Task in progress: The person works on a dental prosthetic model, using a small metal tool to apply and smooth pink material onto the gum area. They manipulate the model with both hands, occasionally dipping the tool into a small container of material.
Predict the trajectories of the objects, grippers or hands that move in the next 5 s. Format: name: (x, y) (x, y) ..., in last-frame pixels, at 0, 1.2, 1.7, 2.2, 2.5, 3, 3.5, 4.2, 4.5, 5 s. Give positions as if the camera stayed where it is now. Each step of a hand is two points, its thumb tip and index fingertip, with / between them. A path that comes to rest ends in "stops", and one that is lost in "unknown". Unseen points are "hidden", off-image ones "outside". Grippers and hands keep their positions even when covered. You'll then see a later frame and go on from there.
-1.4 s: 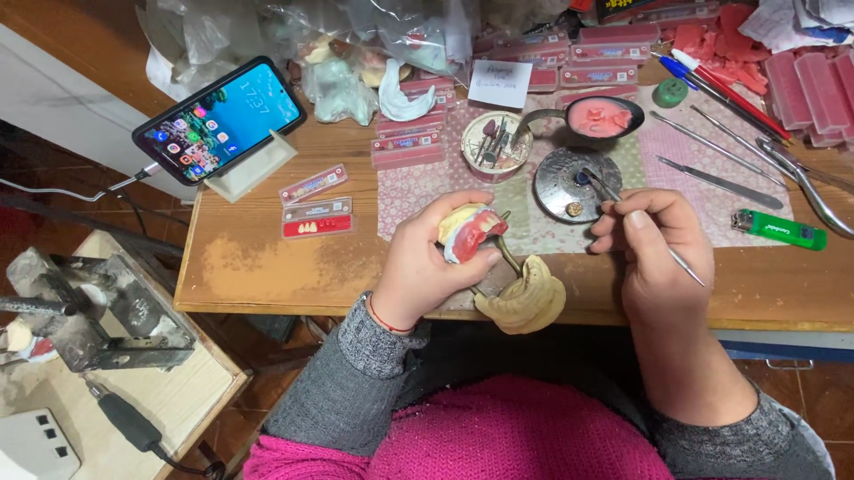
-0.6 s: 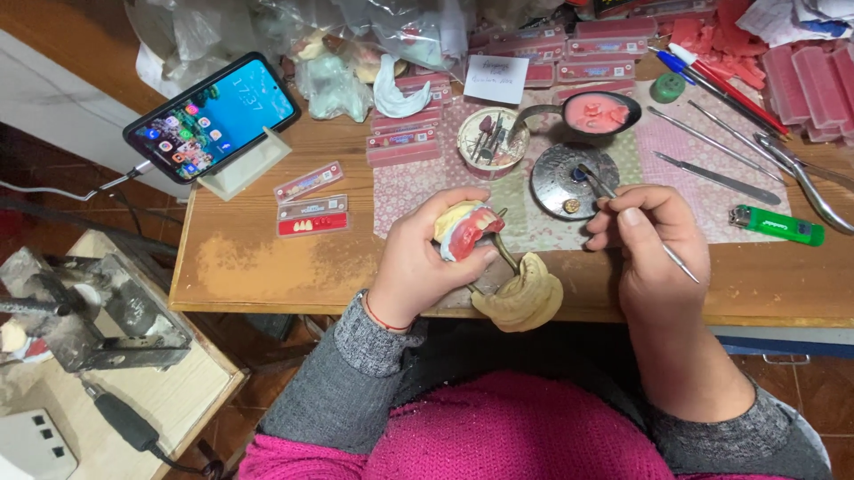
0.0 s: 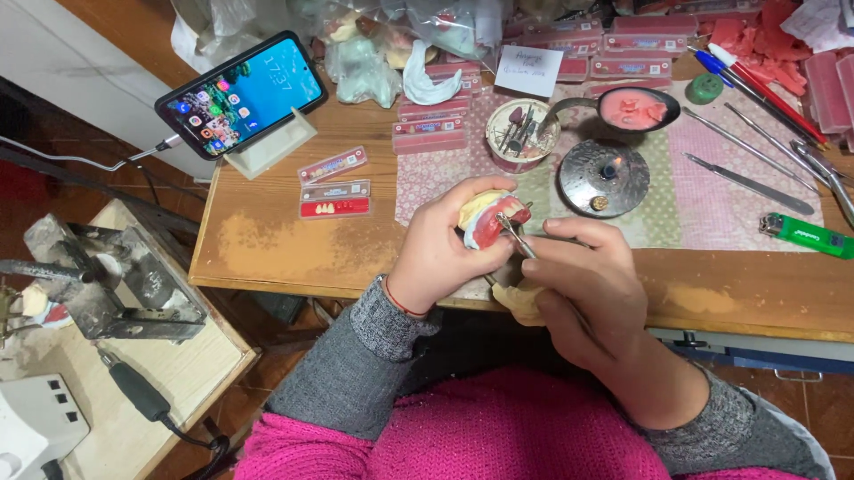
metal wax spatula: (544, 269) (549, 270) (674, 214) (673, 217) (673, 220) (546, 265) (537, 265) (539, 270) stops
right hand: (546, 286)/(533, 266) (557, 278)/(540, 263) (668, 197)/(657, 189) (665, 203)/(653, 194) (665, 205)/(653, 196) (555, 277)/(545, 265) (543, 281)/(527, 262) (534, 276)/(519, 250) stops

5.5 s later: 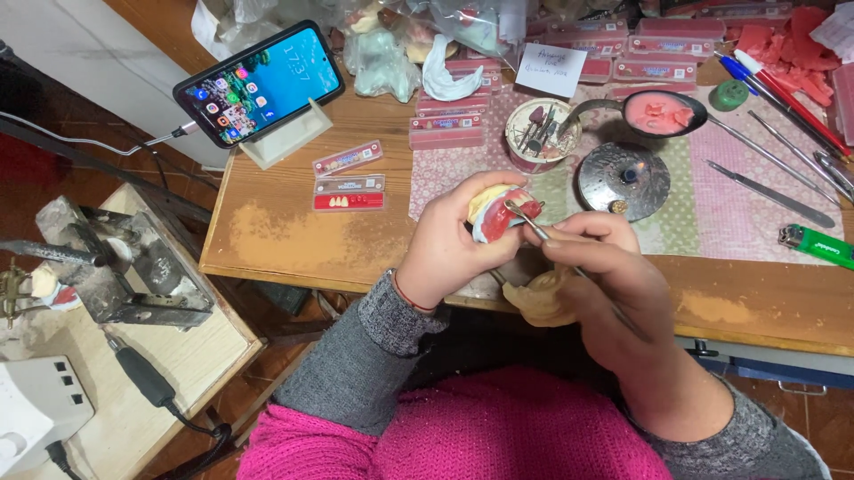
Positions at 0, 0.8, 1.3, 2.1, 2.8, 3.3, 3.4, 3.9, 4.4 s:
metal wax spatula: (568, 264) (589, 267) (751, 160) (627, 267) (570, 276) stops
right hand: (565, 281)/(550, 252) (582, 273)/(561, 257) (733, 153)/(734, 144) (615, 264)/(646, 269) (550, 271)/(581, 270) (545, 273)/(575, 273) (546, 278)/(578, 275) (549, 277)/(580, 277) (545, 278)/(573, 279)

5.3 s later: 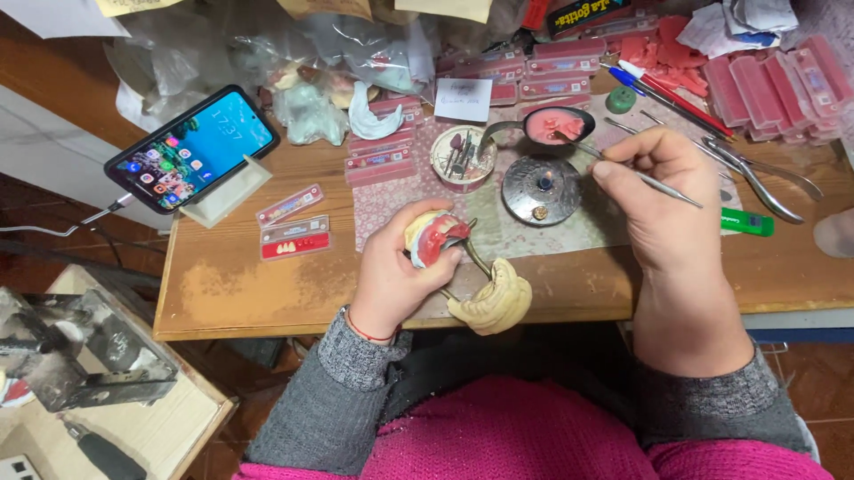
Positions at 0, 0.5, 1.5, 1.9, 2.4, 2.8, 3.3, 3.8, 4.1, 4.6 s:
dental model with pink wax gums on a hinged articulator: (444, 245) (442, 245) (442, 250) (430, 256) stops
metal wax spatula: (628, 169) (624, 212) (605, 216) (482, 294) (467, 292) (469, 299) (472, 299) (465, 297) (463, 297) (475, 297)
right hand: (603, 168)/(616, 155) (601, 203)/(613, 196) (603, 199)/(590, 195) (485, 294)/(477, 277) (475, 290)/(469, 278) (477, 292)/(470, 280) (478, 296)/(466, 283) (473, 298)/(463, 289) (469, 298)/(462, 290) (487, 288)/(477, 280)

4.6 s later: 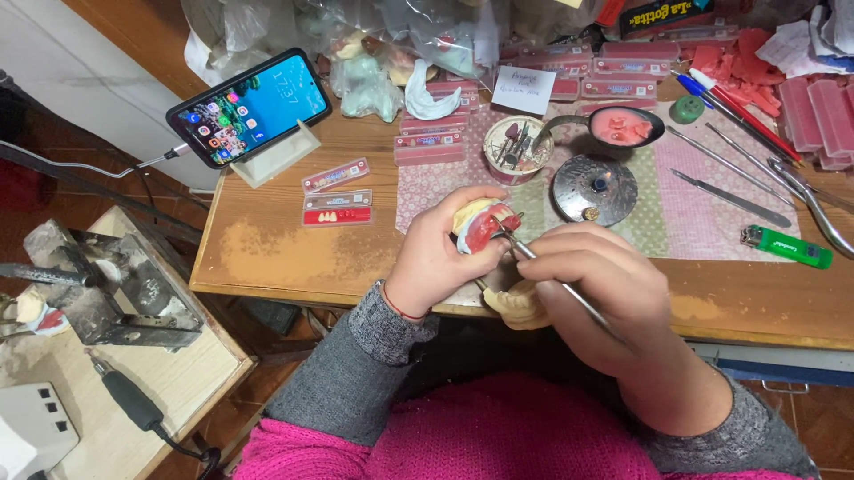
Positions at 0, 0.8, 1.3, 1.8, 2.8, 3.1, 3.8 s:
dental model with pink wax gums on a hinged articulator: (484, 239) (501, 216) (496, 219) (479, 231) stops
metal wax spatula: (560, 283) (792, 169) (692, 223) (676, 242) stops
left hand: (506, 248)/(502, 198) (488, 221)/(496, 174) (492, 234)/(498, 175) (319, 239)/(317, 232) (346, 282)/(338, 272) (280, 237)/(274, 213) (333, 218)/(334, 219)
right hand: (543, 278)/(536, 269) (730, 170)/(728, 147) (675, 223)/(678, 211) (675, 237)/(696, 254) outside (628, 375)/(632, 346) (347, 301)/(358, 223)

